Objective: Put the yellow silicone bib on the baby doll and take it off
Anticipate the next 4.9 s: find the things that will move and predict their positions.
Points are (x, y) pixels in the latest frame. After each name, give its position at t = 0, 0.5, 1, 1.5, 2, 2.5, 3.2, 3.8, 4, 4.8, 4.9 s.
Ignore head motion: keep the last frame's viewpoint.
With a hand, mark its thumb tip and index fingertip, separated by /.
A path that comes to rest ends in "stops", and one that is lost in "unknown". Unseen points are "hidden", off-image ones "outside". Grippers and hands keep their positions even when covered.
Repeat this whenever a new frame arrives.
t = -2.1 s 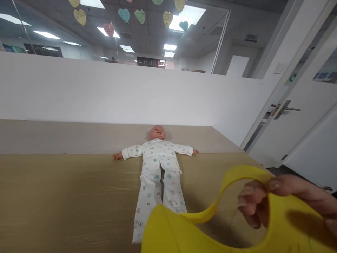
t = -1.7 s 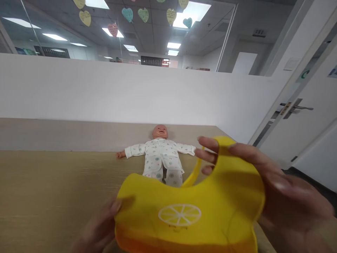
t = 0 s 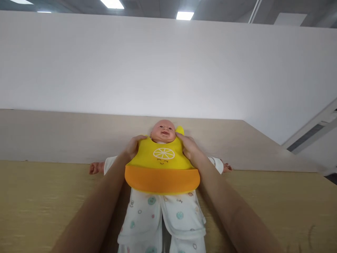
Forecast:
yellow silicone bib: (163, 164) (163, 169) (163, 171) stops
left hand: (148, 140)/(152, 140) (142, 139)/(151, 133) (146, 138)/(153, 133) (152, 138)/(159, 137) (149, 143)/(149, 132) (147, 142)/(145, 130) (144, 141)/(145, 132) (144, 139)/(144, 129) (140, 138)/(145, 129) (146, 137)/(148, 134) (146, 138)/(148, 133)
right hand: (175, 133)/(174, 132) (174, 136)/(173, 135) (168, 140)/(165, 137) (168, 142)/(163, 137) (168, 142)/(165, 136) (168, 141)/(163, 135) (167, 139)/(162, 135) stops

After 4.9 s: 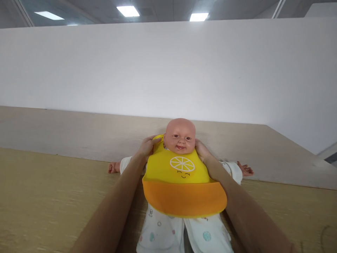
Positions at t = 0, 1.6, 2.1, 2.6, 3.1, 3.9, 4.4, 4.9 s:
left hand: (164, 140)/(165, 136) (162, 142)/(168, 142) (159, 140)/(165, 141) (159, 140)/(163, 142) (158, 139)/(163, 138) (156, 138)/(161, 138) (160, 138)/(165, 141) (163, 148)/(156, 149)

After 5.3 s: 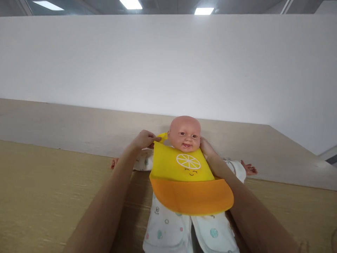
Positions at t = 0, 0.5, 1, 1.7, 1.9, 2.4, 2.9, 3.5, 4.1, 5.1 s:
yellow silicone bib: (189, 176) (189, 175) (188, 176) (188, 176) (187, 176) (185, 172) (182, 170) stops
left hand: (165, 141)/(158, 145) (164, 135)/(160, 139) (163, 135)/(161, 136) (169, 136)/(171, 135) (168, 135)/(170, 133) (168, 137)/(167, 137) (165, 140)/(165, 143) (165, 139)/(164, 142) (166, 138)/(166, 140) (165, 144)/(164, 144)
right hand: (190, 140)/(185, 134) (190, 139)/(185, 134) (189, 138)/(183, 136) (192, 139)/(187, 134) (197, 138)/(190, 133) (194, 141)/(188, 139) (192, 143)/(188, 142) (191, 142)/(187, 140) (191, 140)/(187, 137) (198, 147)/(197, 142)

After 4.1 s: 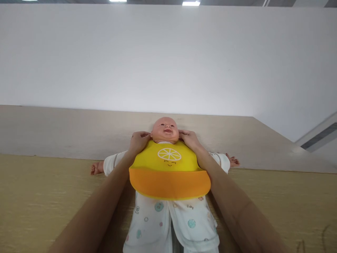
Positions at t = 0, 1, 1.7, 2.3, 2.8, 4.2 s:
yellow silicone bib: (170, 166) (168, 164) (166, 161) (166, 168) (167, 168) (167, 159)
left hand: (152, 136)/(152, 137) (149, 141)/(149, 142) (151, 140)/(152, 136) (154, 140)/(157, 139) (154, 140)/(156, 142) (142, 146)/(145, 145)
right hand: (177, 136)/(174, 133) (183, 141)/(183, 137) (182, 144)/(181, 142) (178, 137)/(174, 135) (180, 136)/(175, 135) (193, 153)/(189, 145)

